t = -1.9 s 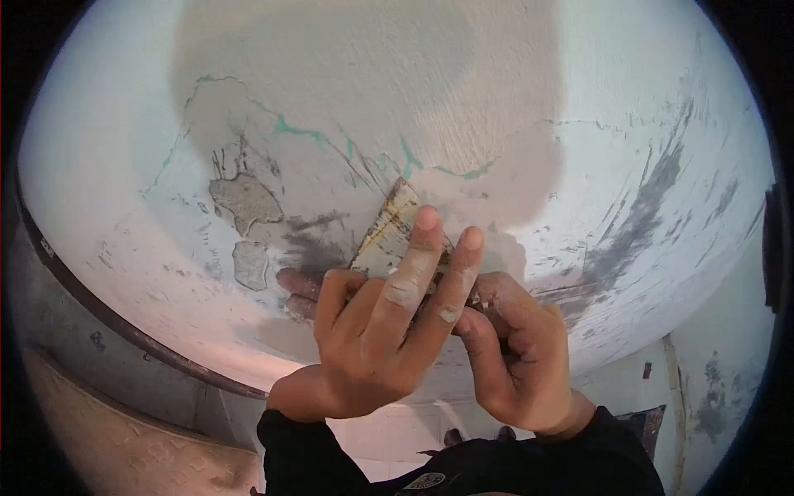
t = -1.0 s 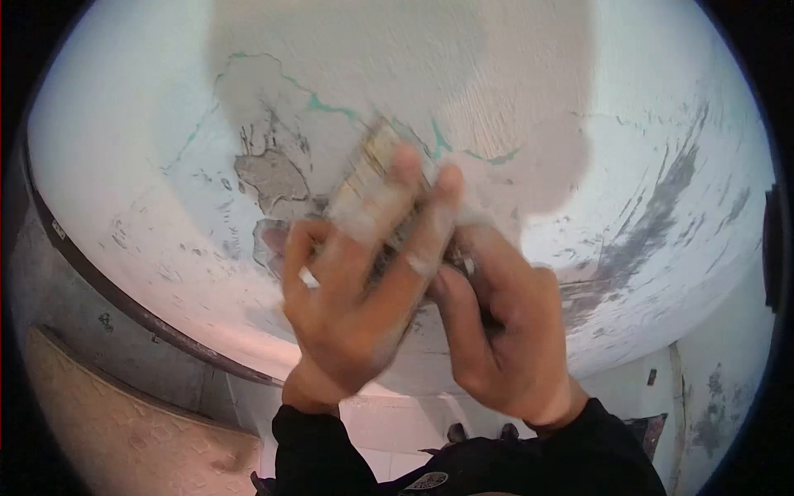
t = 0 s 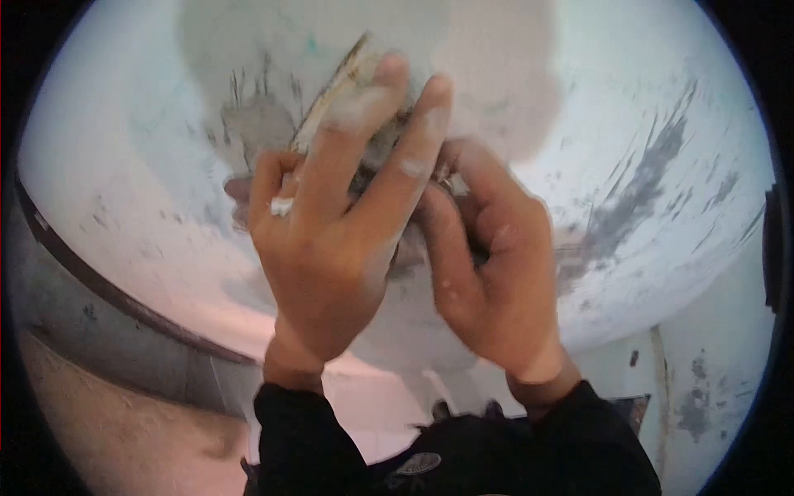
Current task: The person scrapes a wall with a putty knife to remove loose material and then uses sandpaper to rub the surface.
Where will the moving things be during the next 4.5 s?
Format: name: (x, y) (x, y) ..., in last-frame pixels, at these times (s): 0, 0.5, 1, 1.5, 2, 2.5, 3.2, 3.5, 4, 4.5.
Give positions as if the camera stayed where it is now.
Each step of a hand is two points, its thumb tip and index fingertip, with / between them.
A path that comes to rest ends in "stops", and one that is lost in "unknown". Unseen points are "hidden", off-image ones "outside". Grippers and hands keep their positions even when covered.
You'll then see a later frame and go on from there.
metal putty knife: (366, 114) (412, 195) (445, 258) (371, 228) (374, 182) (377, 164) (377, 159) (382, 149) (373, 159) (360, 149)
folded reddish-brown sandpaper: (241, 198) (281, 244) (319, 283) (351, 313) hidden hidden (268, 225) (256, 204) (257, 215) (239, 208)
left hand: (407, 161)/(434, 103) (422, 261)/(424, 232) (418, 270)/(331, 219) (371, 305)/(358, 215) (376, 188)/(413, 192) (387, 212)/(418, 222) (408, 217)/(457, 172) (415, 223)/(458, 191) (408, 216)/(442, 184) (398, 218)/(428, 181)
right hand: (430, 193)/(417, 160) (549, 255)/(543, 223) (500, 297)/(489, 237) (430, 287)/(443, 186) (418, 254)/(441, 246) (435, 243)/(445, 221) (436, 241)/(434, 183) (426, 247)/(421, 195) (423, 238)/(405, 203) (406, 232)/(385, 211)

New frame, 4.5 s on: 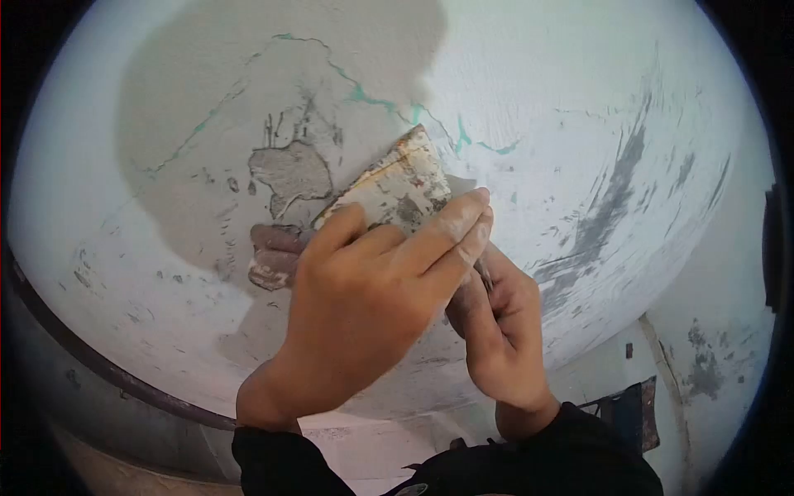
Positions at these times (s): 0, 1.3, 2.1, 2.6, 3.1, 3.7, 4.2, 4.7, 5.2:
metal putty knife: (399, 192) (492, 279) (451, 230) (467, 224) (452, 210) (437, 202) (446, 203) (439, 200) (457, 270)
folded reddish-brown sandpaper: (278, 257) (388, 417) (493, 318) (509, 321) (501, 316) (484, 312) (494, 311) (488, 307) hidden
left hand: (445, 251)/(465, 216) (456, 379)/(429, 330) (463, 259)/(485, 253) (472, 251)/(499, 256) (476, 258)/(502, 267) (458, 251)/(490, 273) (474, 247)/(503, 263) (466, 244)/(497, 258) (474, 294)/(487, 288)
right hand: (450, 264)/(424, 248) (531, 309)/(511, 309) (497, 251)/(483, 243) (504, 239)/(484, 236) (500, 244)/(485, 237) (489, 243)/(473, 228) (498, 229)/(472, 236) (495, 232)/(478, 238) (512, 296)/(508, 261)

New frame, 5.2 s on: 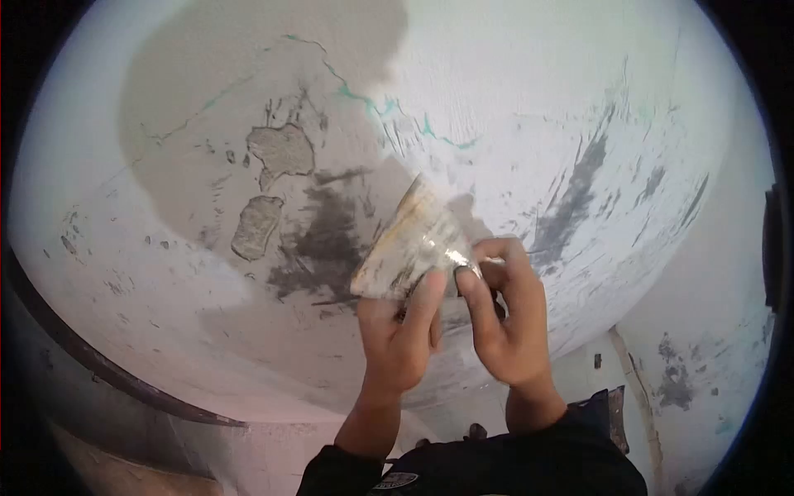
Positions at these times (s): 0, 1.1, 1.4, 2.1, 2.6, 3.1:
metal putty knife: (417, 246) (285, 133) (287, 98) (259, 115) (256, 99) (270, 106)
folded reddish-brown sandpaper: hidden (177, 228) (161, 179) (158, 215) (163, 195) (178, 213)
left hand: (431, 266)/(443, 265) (298, 177)/(322, 119) (276, 141)/(317, 94) (273, 145)/(306, 85) (284, 136)/(304, 67) (298, 142)/(325, 75)
right hand: (465, 271)/(464, 242) (329, 201)/(345, 136) (327, 186)/(347, 181) (310, 163)/(310, 210) (303, 144)/(298, 186) (320, 155)/(311, 196)

